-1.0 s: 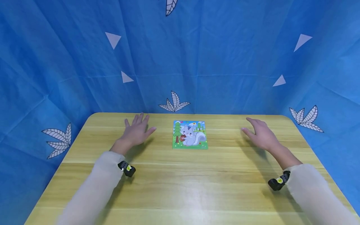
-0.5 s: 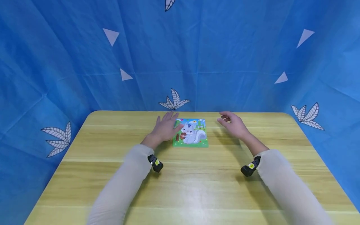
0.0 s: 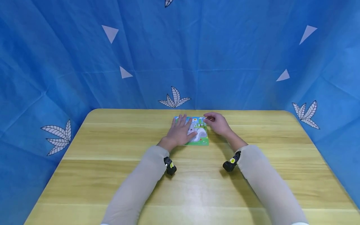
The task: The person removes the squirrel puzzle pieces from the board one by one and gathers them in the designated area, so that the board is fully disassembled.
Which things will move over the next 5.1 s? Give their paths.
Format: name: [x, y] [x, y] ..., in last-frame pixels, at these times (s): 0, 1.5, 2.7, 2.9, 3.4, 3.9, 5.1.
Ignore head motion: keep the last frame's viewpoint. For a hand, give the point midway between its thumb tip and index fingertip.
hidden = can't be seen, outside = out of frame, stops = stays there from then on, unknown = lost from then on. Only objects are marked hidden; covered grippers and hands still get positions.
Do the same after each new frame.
puzzle piece with small trees and sky: [201, 122] [200, 122] [200, 121] [201, 120] [216, 119] [248, 119] [256, 126]
right hand: [205, 118] [202, 120] [204, 118] [205, 118] [220, 114] [249, 114] [258, 120]

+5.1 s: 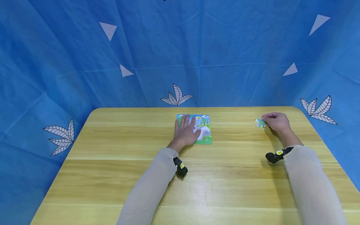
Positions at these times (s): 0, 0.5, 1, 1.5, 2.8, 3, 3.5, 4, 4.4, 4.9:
puzzle piece with blue sky and squirrel ear: [197, 119] [197, 119] [197, 119] [197, 119] [193, 120] [193, 119] [193, 119] [192, 118] [193, 118] [205, 114]
left hand: [198, 122] [198, 122] [194, 120] [190, 121] stops
right hand: [263, 117] [250, 113] [231, 115] [208, 116] [200, 120] [200, 120] [200, 119] [199, 118] [201, 115] [213, 112]

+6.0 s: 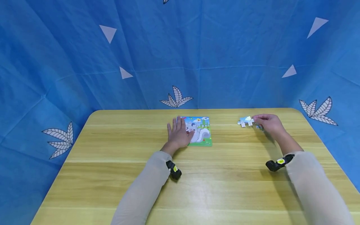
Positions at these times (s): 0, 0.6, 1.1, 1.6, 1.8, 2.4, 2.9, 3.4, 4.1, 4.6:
right hand: [253, 118] [252, 120] [233, 115] [200, 118] [194, 120] [191, 122] [189, 123] stops

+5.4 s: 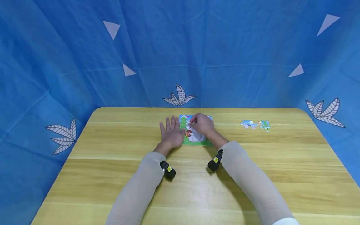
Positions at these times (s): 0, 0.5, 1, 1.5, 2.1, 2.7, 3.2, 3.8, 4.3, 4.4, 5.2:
puzzle piece with large green treetop: [186, 121] [186, 120] [185, 119] [189, 116] [213, 118] [232, 121] stops
right hand: [191, 123] [191, 122] [192, 119] [195, 116] [219, 117] [236, 120] [237, 121] [215, 123] [208, 127] stops

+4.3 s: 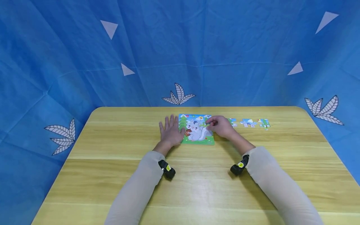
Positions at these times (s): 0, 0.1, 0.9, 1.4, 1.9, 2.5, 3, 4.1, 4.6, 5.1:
puzzle piece with white squirrel tail: [206, 130] [206, 130] [206, 130] [206, 130] [206, 130] [206, 129] [206, 129] [206, 127] [222, 127] [250, 129]
left hand: [182, 121] [182, 120] [201, 125] stops
right hand: [207, 126] [207, 126] [208, 127] [208, 127] [208, 126] [209, 125] [209, 124] [210, 121] [226, 121] [253, 124]

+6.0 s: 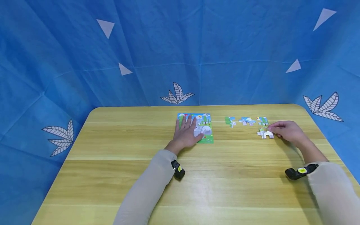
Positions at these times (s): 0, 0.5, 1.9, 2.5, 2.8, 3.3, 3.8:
right hand: [267, 128] [269, 128] [220, 121] [199, 122] [197, 124] stops

